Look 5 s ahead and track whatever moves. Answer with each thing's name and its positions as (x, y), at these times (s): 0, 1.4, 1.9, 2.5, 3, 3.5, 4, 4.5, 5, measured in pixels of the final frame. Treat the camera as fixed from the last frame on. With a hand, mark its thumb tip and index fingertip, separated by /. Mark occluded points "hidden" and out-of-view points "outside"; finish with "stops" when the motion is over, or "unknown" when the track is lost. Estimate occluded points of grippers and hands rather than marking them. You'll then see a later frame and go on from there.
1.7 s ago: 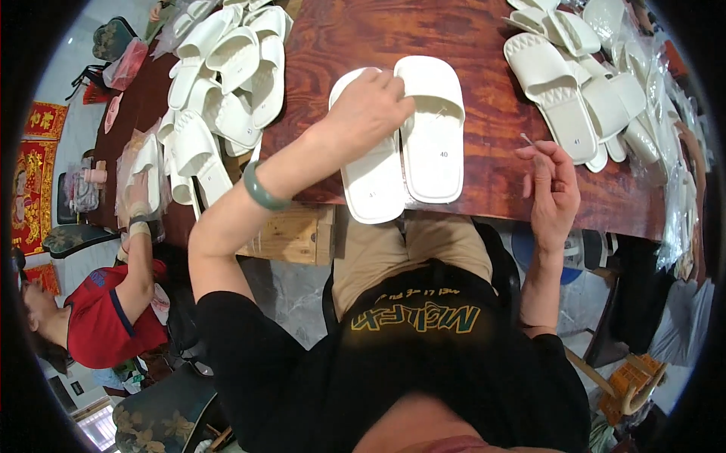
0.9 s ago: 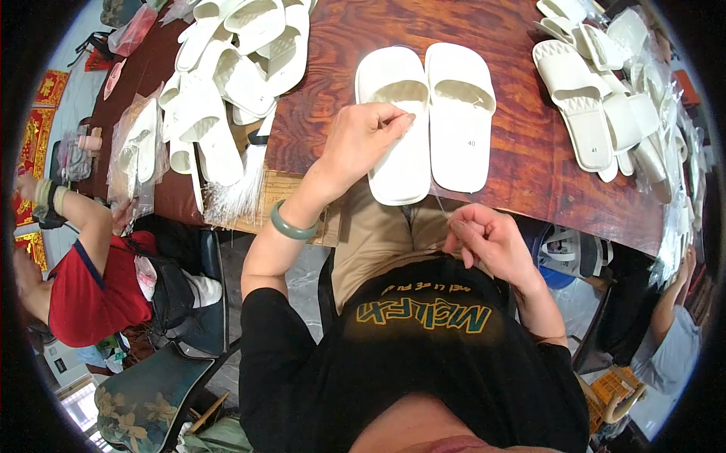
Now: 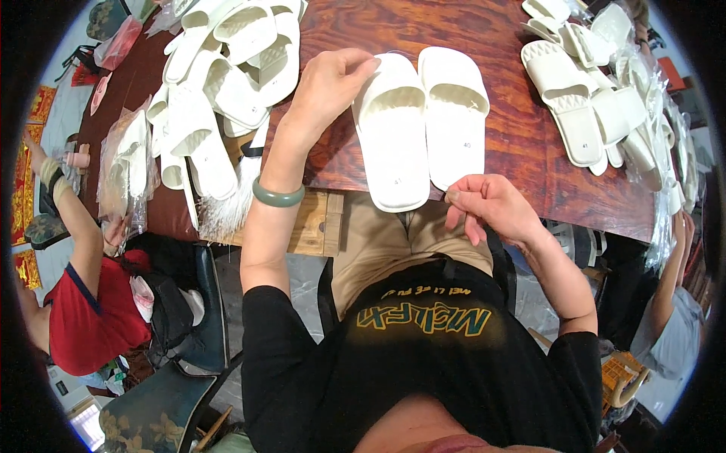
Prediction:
thin clear plastic loop fastener: (417, 142) (451, 122) hidden hidden hidden hidden (425, 8) (452, 37) (450, 27)
left hand: (374, 61)/(370, 59) (428, 30)/(431, 38) (439, 44)/(433, 54) (435, 43)/(427, 52) (425, 37)/(423, 47) (443, 46)/(444, 54) (428, 18)/(438, 23) (449, 44)/(455, 47) (437, 29)/(444, 30)
right hand: (454, 195)/(450, 203) (487, 176)/(479, 164) (449, 208)/(442, 178) (469, 211)/(465, 181) (461, 147)/(458, 130) (454, 125)/(451, 109) (442, 23)/(436, 18) (459, 29)/(444, 28) (462, 31)/(456, 28)

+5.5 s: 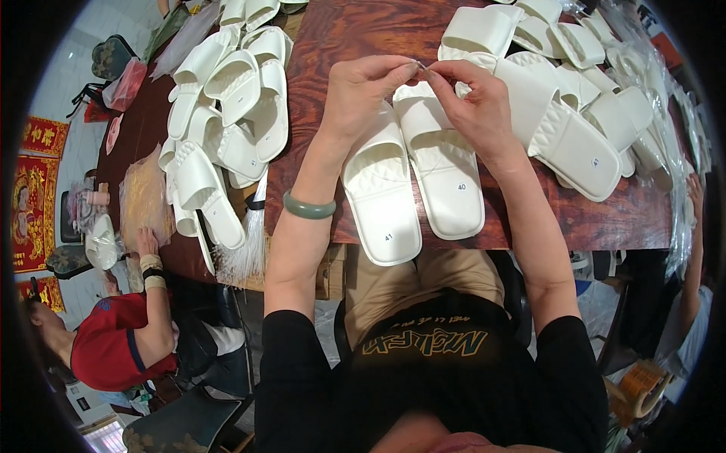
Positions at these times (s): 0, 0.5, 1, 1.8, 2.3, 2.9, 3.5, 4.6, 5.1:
right hand: (432, 75)/(432, 70) (434, 79)/(431, 72) (435, 80)/(430, 74) (434, 82)/(432, 75) (433, 80)/(432, 73) (438, 75)/(437, 69) (428, 81)/(427, 75) (438, 62)/(438, 56) (439, 59)/(431, 55)

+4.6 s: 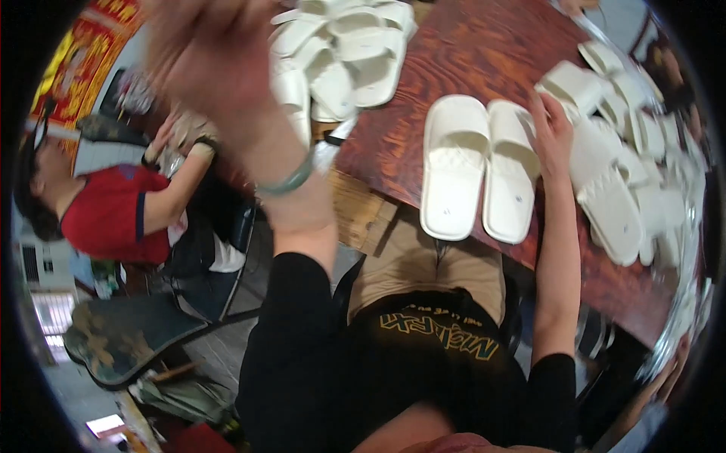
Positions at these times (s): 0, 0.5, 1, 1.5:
left hand: (147, 3)/(152, 21) (501, 156)/(473, 157) (241, 79)/(245, 79) (250, 76)/(245, 76)
right hand: (533, 98)/(533, 93) (535, 96)/(528, 90) (487, 112)/(488, 107) (622, 184)/(632, 165)

